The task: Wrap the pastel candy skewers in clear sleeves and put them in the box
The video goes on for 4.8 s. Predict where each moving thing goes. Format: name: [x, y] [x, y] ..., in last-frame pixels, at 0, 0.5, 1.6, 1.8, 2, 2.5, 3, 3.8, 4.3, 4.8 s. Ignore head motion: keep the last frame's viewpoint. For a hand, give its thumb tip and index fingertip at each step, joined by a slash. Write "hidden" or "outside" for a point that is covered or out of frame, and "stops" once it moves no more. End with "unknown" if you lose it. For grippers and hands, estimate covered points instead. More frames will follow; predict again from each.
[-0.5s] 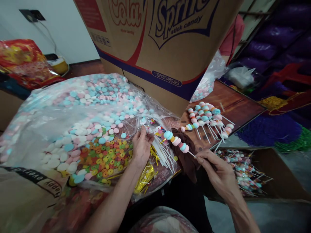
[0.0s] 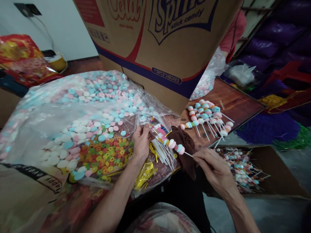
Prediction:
pastel candy skewer with blue tip: [173, 145] [169, 142] [164, 142] [164, 141] [164, 143] [162, 144] [165, 142] [162, 142] stops
left hand: [149, 124]/[149, 127] [147, 125]/[148, 128] [159, 126]/[165, 135] [160, 127]/[164, 134] [157, 125]/[163, 132] [156, 127]/[162, 133] [164, 128]/[166, 135] [156, 118]/[161, 125] [155, 121]/[161, 132] [166, 129]/[168, 134]
right hand: [196, 158]/[193, 160] [189, 157]/[187, 162] [175, 156]/[172, 162] [172, 157]/[171, 162] [175, 160]/[172, 165] [172, 163]/[171, 170] [176, 157]/[174, 161] [174, 156]/[174, 161] [179, 159]/[178, 164] [171, 157]/[171, 162]

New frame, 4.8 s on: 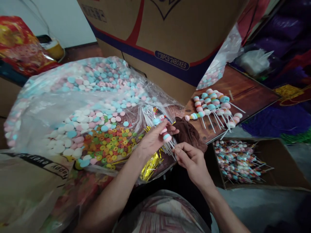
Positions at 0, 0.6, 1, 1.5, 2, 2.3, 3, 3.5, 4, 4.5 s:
pastel candy skewer with blue tip: [165, 133] [166, 130] [164, 133] [165, 132] [168, 133] [167, 133] [166, 124] [171, 121] [168, 121] [169, 118]
clear printed sleeve: [161, 127] [164, 123] [161, 125] [162, 124] [165, 126] [165, 126] [164, 121] [168, 120] [166, 120] [169, 120]
left hand: [168, 119]/[171, 125] [160, 114]/[166, 119] [156, 112]/[160, 117] [157, 113]/[163, 118] [167, 118]/[170, 125] [166, 116]/[169, 123] [170, 121]/[173, 127] [170, 130]/[172, 132] [170, 134]/[169, 139] [166, 125]/[169, 130]
right hand: [174, 148]/[173, 153] [176, 146]/[174, 150] [176, 149]/[174, 153] [176, 146]/[173, 150] [173, 144]/[170, 145] [174, 146]/[169, 145] [174, 147]/[173, 154] [175, 145]/[173, 150] [175, 143]/[172, 148] [174, 140]/[172, 146]

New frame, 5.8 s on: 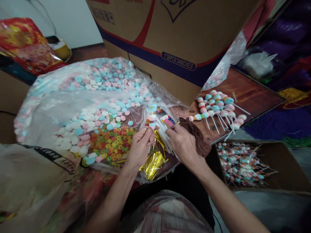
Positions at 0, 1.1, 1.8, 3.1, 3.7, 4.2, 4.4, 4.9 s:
pastel candy skewer with blue tip: [152, 119] [170, 118] [175, 122] [176, 122] [185, 128] hidden hidden hidden
clear printed sleeve: [152, 119] [170, 118] [175, 122] [176, 121] [185, 127] hidden hidden hidden
gold twist tie: hidden [161, 131] [171, 135] [175, 135] [185, 144] hidden hidden hidden
brown cloth: [195, 135] [195, 135] [195, 135] [195, 135] [195, 135] [198, 143] [194, 134] [187, 130]
left hand: [154, 129]/[156, 132] [168, 131]/[162, 129] [171, 133]/[167, 138] [172, 125]/[176, 131] [193, 143]/[189, 145] [187, 128]/[186, 129] [185, 126]/[183, 131] [162, 115]/[162, 116]
right hand: [168, 135]/[165, 139] [171, 131]/[175, 130] [172, 135]/[172, 135] [180, 135]/[177, 137] [185, 153]/[182, 157] [230, 149]/[225, 145] [191, 140]/[193, 133] [188, 135]/[189, 131]

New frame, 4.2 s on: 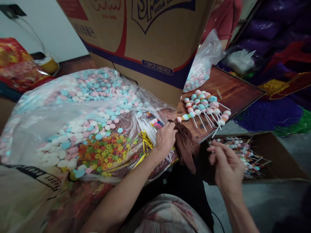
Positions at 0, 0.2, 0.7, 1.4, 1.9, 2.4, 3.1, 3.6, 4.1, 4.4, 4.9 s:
brown cloth: [186, 144] [180, 136] [175, 132] [177, 133] stops
pastel candy skewer with white tip: hidden hidden hidden hidden hidden hidden [201, 104] [178, 129] [178, 134] [175, 132] [167, 132]
clear printed sleeve: hidden hidden [155, 123] [169, 130] [165, 127] [159, 124] [155, 121] [154, 122] [156, 124] [158, 126] [158, 128]
left hand: [175, 129]/[176, 130] [173, 128]/[173, 133] [152, 119]/[152, 120] [163, 125]/[163, 130] [161, 123]/[160, 127] [151, 119]/[148, 122] [147, 117]/[144, 122] [146, 118]/[145, 121] [149, 118]/[148, 122] [151, 119]/[151, 122] [149, 119]/[149, 123]
right hand: [215, 146]/[211, 142] [180, 141]/[181, 134] [177, 136]/[179, 132] [173, 129]/[174, 133] [178, 127]/[180, 139] [200, 115]/[199, 111] [213, 125]/[211, 125] [202, 141]/[199, 142] [204, 140]/[201, 141] [202, 141]/[199, 142] [190, 142]/[188, 145]

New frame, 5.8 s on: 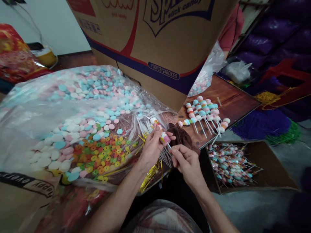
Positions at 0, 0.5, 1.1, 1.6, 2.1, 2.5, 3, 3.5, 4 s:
pastel candy skewer with white tip: [161, 133] [156, 125] [154, 126] [155, 126] [163, 128] [168, 128] [170, 132] [174, 131] [168, 129]
clear printed sleeve: [159, 131] [157, 127] [154, 126] [155, 125] [163, 127] [168, 127] [171, 130] [174, 130] [168, 128]
gold twist tie: hidden hidden hidden hidden [156, 140] [165, 140] [166, 146] [168, 143] [167, 142]
left hand: [161, 125]/[166, 130] [167, 132]/[170, 134] [158, 139]/[159, 137] [159, 136]/[154, 140] [162, 138]/[157, 139] [164, 140]/[163, 142] [167, 144]/[160, 150] [170, 142]/[169, 142] [168, 142]/[165, 142]
right hand: [172, 147]/[171, 154] [166, 150]/[167, 156] [159, 158]/[159, 166] [168, 165]/[165, 165] [164, 141]/[167, 142] [165, 140]/[167, 144] [169, 145]/[171, 148] [170, 142]/[171, 145] [171, 145]/[165, 144]

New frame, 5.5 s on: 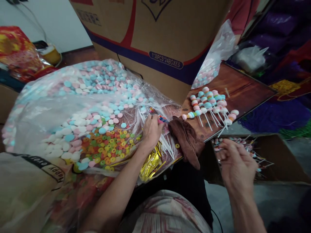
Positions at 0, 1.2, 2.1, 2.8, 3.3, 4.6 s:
clear printed sleeve: [161, 120] [162, 121] [164, 126] [161, 123] [156, 121] [154, 122]
left hand: [162, 122]/[162, 122] [161, 122]/[161, 125] [157, 120]/[152, 122] [149, 115]/[148, 118] [144, 117]/[145, 118] [142, 114]/[142, 115]
right hand: [228, 142]/[224, 141] [167, 123]/[167, 126] [175, 128]/[183, 140] [220, 111]/[220, 112] [226, 112]/[224, 113] [199, 139]/[196, 140]

